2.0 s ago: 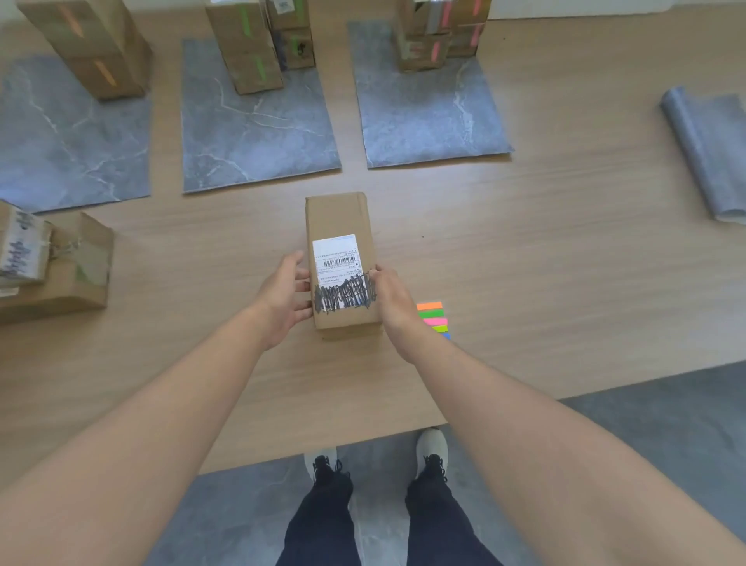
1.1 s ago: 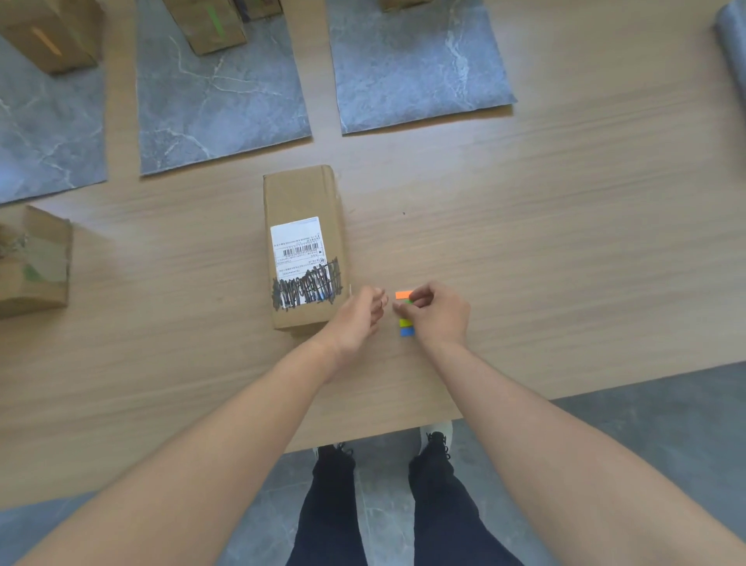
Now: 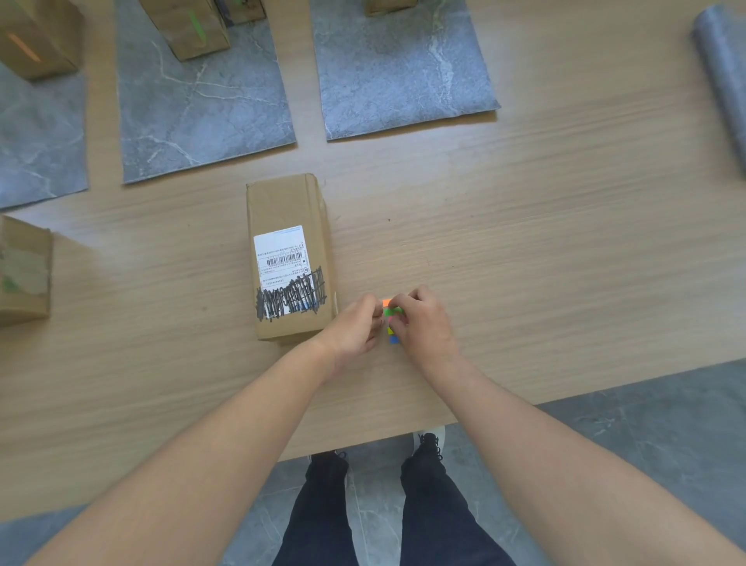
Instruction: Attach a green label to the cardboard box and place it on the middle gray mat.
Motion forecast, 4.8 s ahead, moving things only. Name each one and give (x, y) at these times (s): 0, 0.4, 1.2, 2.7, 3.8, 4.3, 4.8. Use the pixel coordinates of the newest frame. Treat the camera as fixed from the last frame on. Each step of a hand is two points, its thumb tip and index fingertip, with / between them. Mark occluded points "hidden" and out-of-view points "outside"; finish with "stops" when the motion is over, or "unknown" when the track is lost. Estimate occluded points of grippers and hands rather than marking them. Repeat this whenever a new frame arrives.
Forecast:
long cardboard box with scribbled shipping label: (290, 257) (290, 257) (290, 257) (290, 257) (290, 257) (290, 257) (267, 234)
pad of multicolored sticky labels: (392, 321) (398, 322) (426, 306) (421, 316) stops
green sticky label: hidden hidden (455, 300) (305, 357) (299, 344) (299, 340) (275, 301)
left hand: (376, 308)/(382, 311) (383, 309)/(384, 314) (386, 309)/(394, 315) (310, 360)/(312, 357) (303, 345)/(297, 350) (235, 327)/(255, 312) (194, 286)/(224, 276)
right hand: (396, 322)/(397, 314) (402, 314)/(402, 302) (441, 306)/(439, 296) (321, 370)/(323, 347) (316, 334)/(316, 329) (327, 321)/(323, 296) (301, 276)/(277, 274)

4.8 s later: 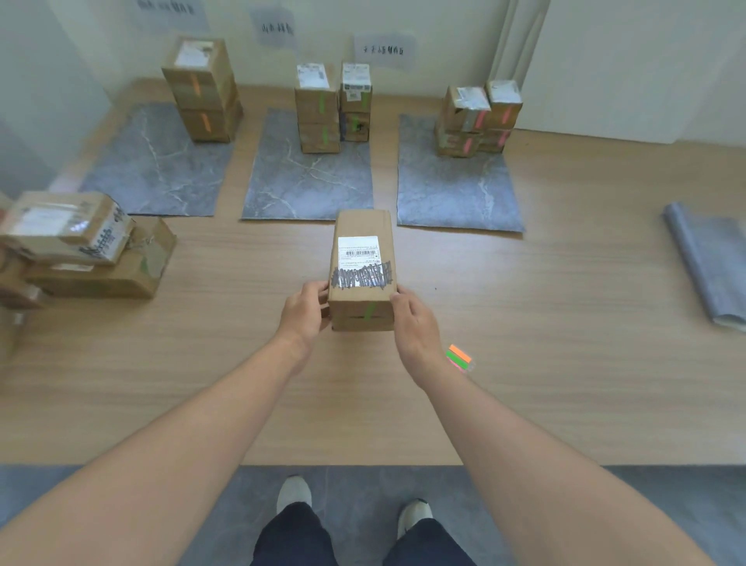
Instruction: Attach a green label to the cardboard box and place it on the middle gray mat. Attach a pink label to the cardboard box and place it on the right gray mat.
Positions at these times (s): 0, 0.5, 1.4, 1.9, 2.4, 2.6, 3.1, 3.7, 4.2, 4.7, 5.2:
long cardboard box with scribbled shipping label: (362, 268) (336, 199) (256, 126) (272, 125) (271, 134) stops
small taped cardboard box with barcode labels: hidden outside outside outside outside outside outside outside outside outside (151, 288)
green sticky label: (368, 310) (349, 241) (257, 148) (271, 147) stops
left hand: (318, 285)/(340, 283) (299, 216)/(320, 214) (224, 128)/(236, 122) (241, 122)/(252, 120) (210, 95)/(225, 117) (179, 76)/(204, 101) outside/(29, 144) outside outside outside (39, 231)/(85, 246)
right hand: (396, 294)/(377, 291) (371, 215)/(362, 215) (263, 128)/(264, 125) (281, 130)/(289, 134) (263, 113)/(262, 119) (246, 107)/(241, 111) (119, 153)/(111, 162) outside outside outside (210, 272)/(188, 284)

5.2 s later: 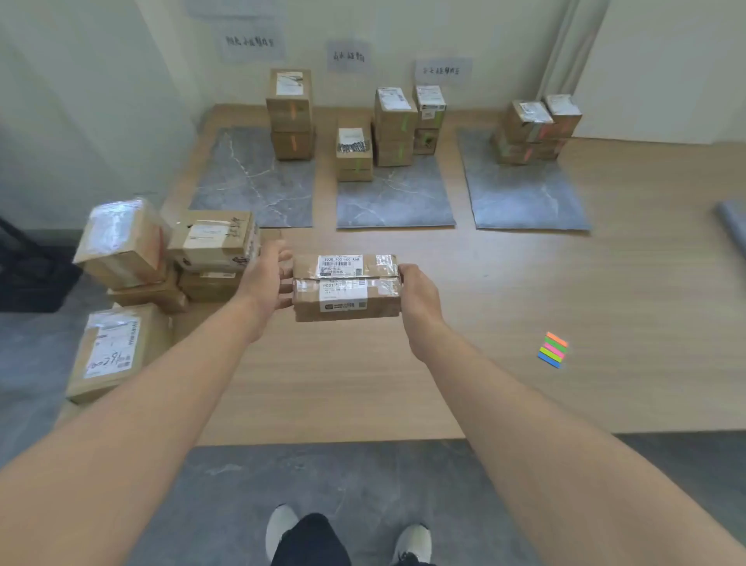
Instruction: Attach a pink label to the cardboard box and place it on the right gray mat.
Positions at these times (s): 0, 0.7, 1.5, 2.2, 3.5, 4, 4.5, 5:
pad of multicolored sticky labels: (554, 350) (554, 350) (550, 351) (539, 353) (555, 351) (548, 350) stops
small taped cardboard box with barcode labels: (346, 287) (464, 304) (471, 311) stops
pink sticky label: hidden hidden hidden hidden (572, 347) (568, 335) (499, 342) (493, 335)
left hand: (282, 242)/(301, 254) (433, 270)/(437, 277) (506, 277)/(512, 279) (537, 326)/(541, 327) (574, 322)/(563, 336) (559, 332)/(559, 343) (496, 351)/(498, 350) (493, 336)/(497, 344)
right hand: (404, 272)/(388, 282) (513, 296)/(500, 298) (564, 352)/(563, 348) (542, 347)/(551, 347) (574, 347)/(574, 337) (575, 335)/(577, 336) (524, 350)/(517, 336) (500, 328)/(498, 326)

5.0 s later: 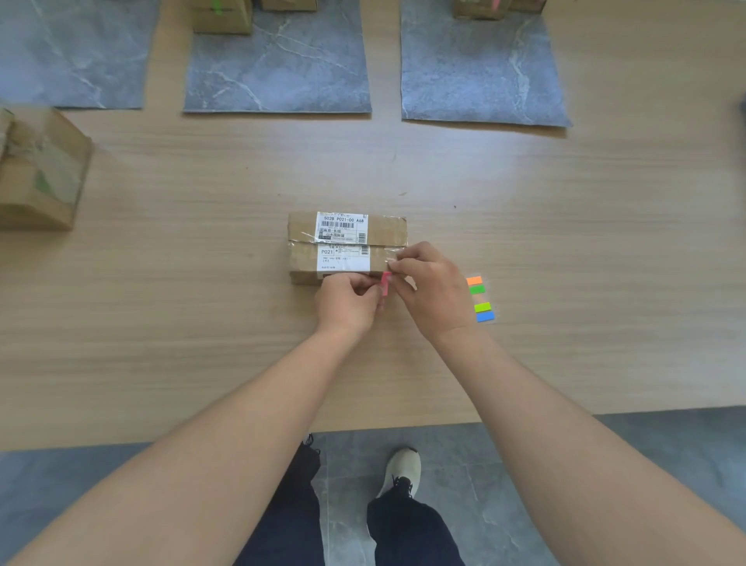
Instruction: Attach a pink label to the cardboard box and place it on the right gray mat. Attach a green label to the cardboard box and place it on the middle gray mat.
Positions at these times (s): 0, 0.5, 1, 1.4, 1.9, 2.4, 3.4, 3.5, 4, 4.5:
small taped cardboard box with barcode labels: (347, 246) (347, 246) (345, 239) (355, 120) (437, 8) (489, 22) (516, 43) stops
pink sticky label: (385, 285) (387, 274) (381, 274) (401, 168) (480, 54) (525, 44) (543, 57) stops
left hand: (385, 286)/(387, 298) (358, 293)/(363, 303) (278, 238)/(296, 251) (243, 85)/(280, 99) outside outside outside/(476, 10) outside/(474, 1) outside unknown
right hand: (394, 275)/(393, 272) (392, 280)/(400, 275) (403, 237)/(393, 245) (433, 115)/(418, 117) outside outside/(535, 10) (567, 20)/(563, 23) (572, 13)/(567, 13) outside unknown

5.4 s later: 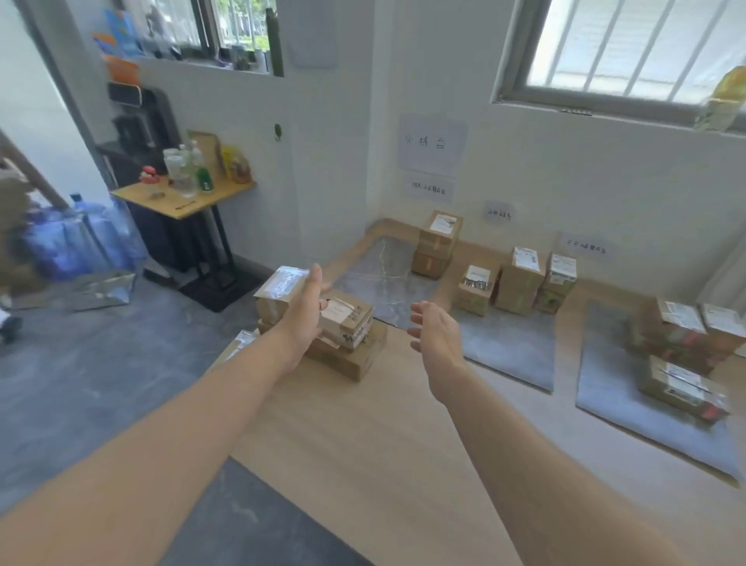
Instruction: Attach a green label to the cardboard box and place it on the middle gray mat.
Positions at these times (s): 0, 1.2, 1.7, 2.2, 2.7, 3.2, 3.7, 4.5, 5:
cardboard box with handwriting and a small hole: (344, 319) (356, 321) (392, 307) (457, 346) (537, 436) (538, 477) (534, 489) stops
left hand: (317, 266)/(338, 284) (322, 257)/(331, 288) (345, 256)/(359, 283) (412, 294)/(427, 321) (511, 391)/(528, 415) (516, 438)/(529, 458) (523, 457)/(523, 465) (623, 565)/outside (609, 561)/outside
right hand: (424, 306)/(409, 310) (375, 307)/(366, 309) (412, 302)/(400, 304) (496, 362)/(478, 361) (605, 476)/(585, 462) (590, 507)/(582, 498) (592, 532)/(596, 519) outside outside

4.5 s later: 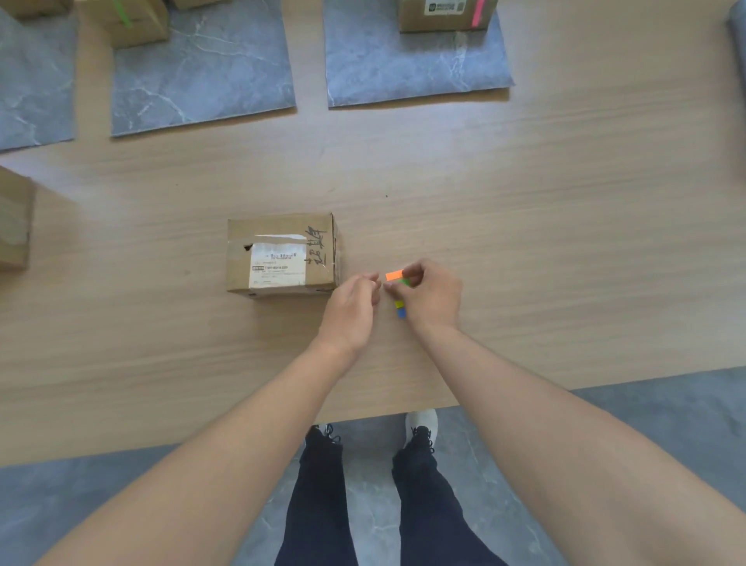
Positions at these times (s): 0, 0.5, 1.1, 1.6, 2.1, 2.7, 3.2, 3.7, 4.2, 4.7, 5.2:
pad of multicolored sticky labels: (397, 293) (400, 294) (402, 293) (401, 293) (419, 293) (397, 289) (397, 289) (397, 289) (397, 289) (397, 289) hidden
cardboard box with handwriting and a small hole: (283, 254) (283, 254) (283, 254) (283, 254) (283, 254) (283, 254) (283, 254) (283, 254) (285, 257) (225, 217) (103, 43)
green sticky label: hidden hidden hidden hidden (466, 272) (371, 313) (321, 307) (322, 296) (293, 281) (254, 261) (139, 78)
left hand: (374, 281)/(389, 280) (373, 278)/(391, 271) (393, 265)/(405, 274) (391, 269)/(400, 280) (398, 269)/(402, 291) (367, 311)/(375, 322) (318, 314)/(322, 317) (318, 298)/(318, 297) (217, 316)/(241, 318) (106, 229)/(155, 210) outside
right hand: (388, 283)/(401, 276) (391, 285)/(402, 279) (405, 285)/(406, 281) (405, 289)/(409, 284) (461, 276)/(473, 266) (378, 320)/(380, 316) (328, 321)/(322, 313) (332, 289)/(328, 278) (320, 296)/(324, 277) (264, 206)/(256, 208) (123, 1)/(157, 11)

